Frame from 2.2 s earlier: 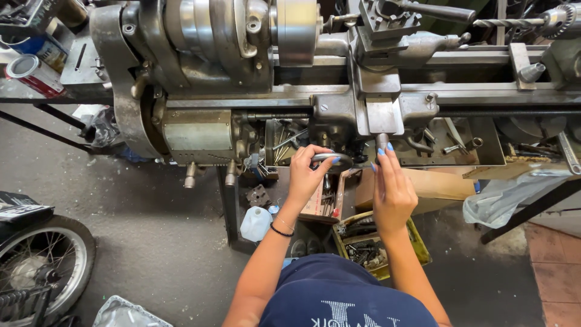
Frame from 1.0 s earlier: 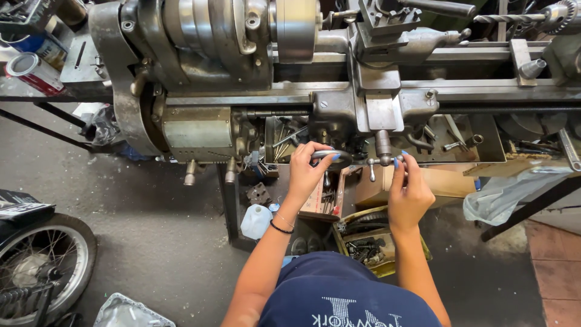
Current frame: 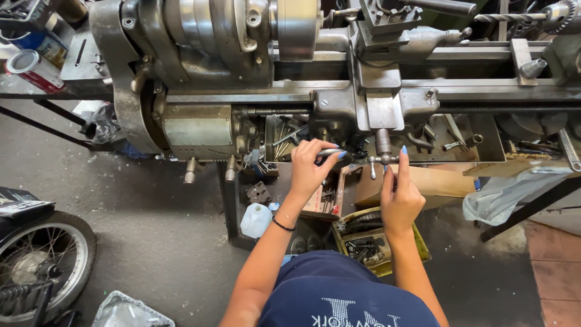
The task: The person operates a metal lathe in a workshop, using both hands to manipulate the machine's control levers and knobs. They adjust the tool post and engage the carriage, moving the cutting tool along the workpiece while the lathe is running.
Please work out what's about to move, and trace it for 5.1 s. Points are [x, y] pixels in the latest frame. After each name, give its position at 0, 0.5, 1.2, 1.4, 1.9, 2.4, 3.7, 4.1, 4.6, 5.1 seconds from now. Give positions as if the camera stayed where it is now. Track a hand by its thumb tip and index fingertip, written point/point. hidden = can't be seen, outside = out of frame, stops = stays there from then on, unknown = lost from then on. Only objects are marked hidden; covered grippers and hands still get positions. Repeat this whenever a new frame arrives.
left hand: [344, 156]/[337, 148] [339, 153]/[340, 147] [352, 158]/[349, 145] stops
right hand: [392, 169]/[405, 154] [390, 170]/[405, 153] [373, 170]/[404, 153] [368, 169]/[403, 151] [364, 171]/[403, 150] [368, 174]/[405, 151] [387, 181]/[373, 150] stops

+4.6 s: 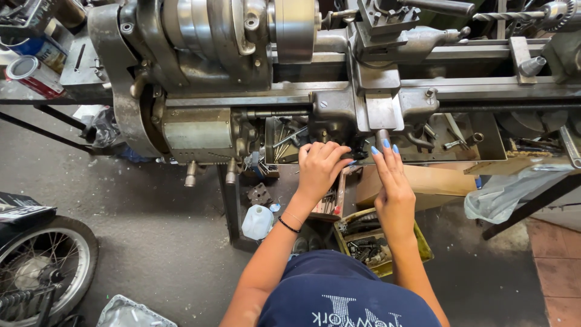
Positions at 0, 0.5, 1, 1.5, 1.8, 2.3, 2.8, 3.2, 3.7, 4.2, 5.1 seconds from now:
left hand: [351, 160]/[349, 150] [351, 160]/[349, 150] [350, 161]/[346, 150] [347, 160]/[345, 149] [347, 160]/[345, 149] [349, 159]/[346, 149] [349, 160]/[347, 150] [347, 159]/[345, 150] [348, 159]/[345, 150] [347, 160]/[345, 146] [306, 165]/[307, 159]
right hand: [391, 183]/[372, 152] [391, 182]/[373, 152] [388, 180]/[374, 153] [381, 174]/[374, 152] [379, 173]/[375, 152] [387, 175]/[376, 152] [380, 174]/[394, 151] [362, 174]/[406, 150] [363, 174]/[398, 160] [370, 172]/[394, 162] [319, 185]/[322, 190]

